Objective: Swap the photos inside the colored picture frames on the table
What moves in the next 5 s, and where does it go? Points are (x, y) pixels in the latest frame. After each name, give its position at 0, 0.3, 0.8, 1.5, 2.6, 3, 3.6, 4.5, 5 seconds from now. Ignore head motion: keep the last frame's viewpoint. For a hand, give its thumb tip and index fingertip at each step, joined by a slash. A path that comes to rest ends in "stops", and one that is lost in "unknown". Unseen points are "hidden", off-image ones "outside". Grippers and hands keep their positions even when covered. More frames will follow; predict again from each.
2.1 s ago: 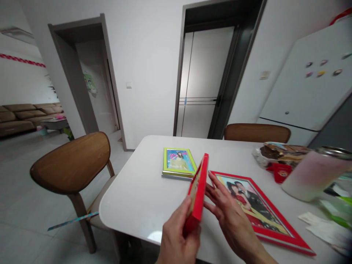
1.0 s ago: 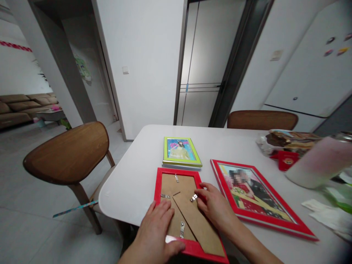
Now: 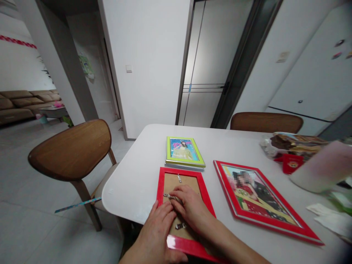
red picture frame: (185, 210) (184, 208) (185, 209) (192, 216) (203, 210) (198, 207) stops
brown backing board of the red frame: (184, 207) (182, 205) (184, 205) (181, 203) (134, 195) stops
purple wedding photo: hidden hidden hidden hidden (193, 195) (161, 196) (164, 199) (204, 203) (199, 201)
left hand: outside/(181, 210) outside/(180, 212) outside/(182, 215) (165, 196)/(156, 178) (220, 233)/(216, 195) (143, 203)/(140, 187) (153, 218)/(155, 196) (180, 208)/(174, 186) (189, 234)/(194, 210)
right hand: (173, 200)/(169, 201) (170, 188)/(170, 192) (181, 184)/(180, 177) (188, 203)/(182, 189) (212, 186)/(213, 168) (216, 193)/(215, 180) (197, 194)/(196, 180) (215, 192)/(205, 177) (208, 188)/(202, 182)

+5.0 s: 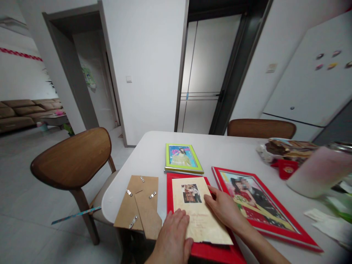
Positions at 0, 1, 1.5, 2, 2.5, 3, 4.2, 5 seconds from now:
red picture frame: (198, 217) (198, 217) (198, 217) (196, 210) (196, 213) (195, 210) (195, 215) (217, 199)
brown backing board of the red frame: (140, 203) (178, 207) (192, 207) (194, 209) (194, 211) (194, 207) (194, 212) (212, 194)
purple wedding photo: (197, 208) (201, 195) hidden hidden hidden hidden hidden hidden
left hand: (188, 242)/(193, 217) (169, 241)/(171, 213) (194, 242)/(193, 222) outside/(190, 227) outside/(190, 228) outside/(191, 235) outside/(190, 228) (222, 246)/(204, 226)
right hand: (206, 194)/(200, 189) (195, 237)/(184, 212) (212, 230)/(203, 214) (213, 207)/(206, 205) (212, 213)/(203, 208) (210, 241)/(194, 238) (188, 181)/(189, 184) (210, 205)/(198, 193)

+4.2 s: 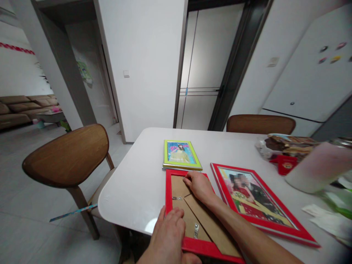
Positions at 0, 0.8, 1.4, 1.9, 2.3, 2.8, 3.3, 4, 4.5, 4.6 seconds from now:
red picture frame: (194, 213) (216, 196) (258, 188) (256, 196) stops
brown backing board of the red frame: (193, 209) (211, 192) hidden hidden hidden hidden hidden hidden hidden hidden
purple wedding photo: hidden hidden (257, 186) (256, 193) stops
lime green picture frame: (181, 154) (181, 154) (181, 154) (181, 154) (178, 159) (185, 193) (182, 212) (182, 211) stops
brown backing board of the green frame: hidden hidden hidden hidden hidden (185, 191) (182, 208) (181, 207) (179, 206) (179, 205)
left hand: outside/(188, 225) (221, 246)/(202, 225) (243, 212)/(240, 190) (194, 188)/(187, 177) (173, 179)/(170, 176) (195, 234)/(196, 204) (204, 253)/(216, 240) outside/(175, 237) stops
right hand: (186, 177)/(187, 180) (209, 202)/(197, 190) (275, 184)/(271, 176) (212, 172)/(209, 162) (179, 177)/(175, 171) (211, 198)/(200, 181) (206, 214)/(201, 200) (198, 198)/(192, 195) (181, 231)/(179, 235) (180, 225)/(179, 231)

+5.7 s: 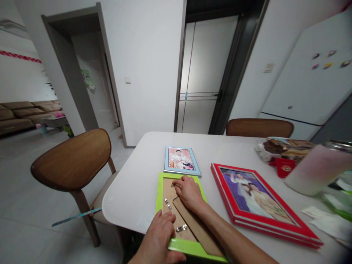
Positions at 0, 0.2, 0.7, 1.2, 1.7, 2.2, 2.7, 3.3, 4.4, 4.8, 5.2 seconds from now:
lime green picture frame: (186, 213) (186, 213) (185, 215) (187, 213) (185, 213) (198, 211) (190, 214) (187, 216) stops
brown backing board of the green frame: (183, 209) (184, 210) (181, 203) (142, 201) (142, 202) (139, 202) stops
blue photo of a woman in a gown: hidden hidden hidden (185, 210) (181, 209) (186, 197) (156, 197) (185, 207) (200, 209) (191, 207) (188, 207)
left hand: outside/(178, 238) outside/(178, 239) (173, 211)/(166, 193) (133, 199)/(132, 189) (139, 205)/(139, 190) (197, 222)/(194, 190) (145, 194)/(142, 186) (162, 203)/(167, 197) (171, 198)/(175, 196) (179, 227)/(175, 202) (181, 231)/(181, 208)
right hand: (177, 185)/(174, 183) (181, 195)/(179, 188) (188, 212)/(183, 200) (205, 206)/(204, 190) (205, 200)/(205, 187) (208, 190)/(203, 176) (204, 205)/(200, 193) (192, 187)/(187, 174) (205, 186)/(201, 184) (198, 185)/(192, 181) (193, 186)/(193, 185)

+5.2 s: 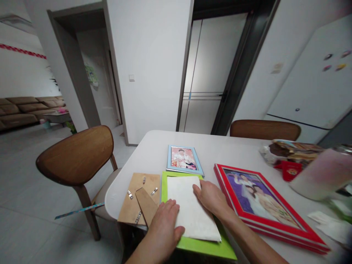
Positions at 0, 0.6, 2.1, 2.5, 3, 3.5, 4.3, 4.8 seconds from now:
lime green picture frame: (191, 213) (191, 213) (188, 207) (189, 205) (187, 205) (186, 206) stops
brown backing board of the green frame: (141, 199) (142, 199) (187, 205) (187, 202) (186, 201) (185, 202) (186, 206) (187, 206)
left hand: (183, 229)/(184, 206) (129, 222)/(135, 204) (190, 253)/(184, 229) (187, 253)/(183, 228) (185, 253)/(180, 230) (186, 253)/(180, 231) (184, 253)/(180, 232) (188, 254)/(180, 227)
right hand: (195, 185)/(196, 185) (143, 225)/(143, 202) (204, 210)/(196, 201) (200, 238)/(187, 229) (194, 230)/(187, 233) (174, 202)/(170, 205) (180, 182)/(178, 184) (185, 171)/(185, 176)

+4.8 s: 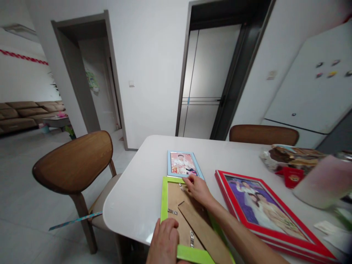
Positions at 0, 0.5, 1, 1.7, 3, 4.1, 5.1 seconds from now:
lime green picture frame: (190, 219) (220, 195) (268, 202) (246, 182) stops
brown backing board of the green frame: (189, 216) (214, 194) hidden hidden hidden hidden hidden
blue photo of a woman in a gown: hidden hidden (266, 200) (246, 180) stops
light blue picture frame: (184, 165) (184, 165) (184, 165) (185, 164) (188, 211) (188, 212) (190, 215)
right hand: (186, 178)/(187, 182) (220, 203)/(209, 193) (286, 197)/(280, 186) (272, 182)/(272, 174) (196, 230)/(183, 218) (174, 202)/(173, 202) (186, 188)/(182, 183)

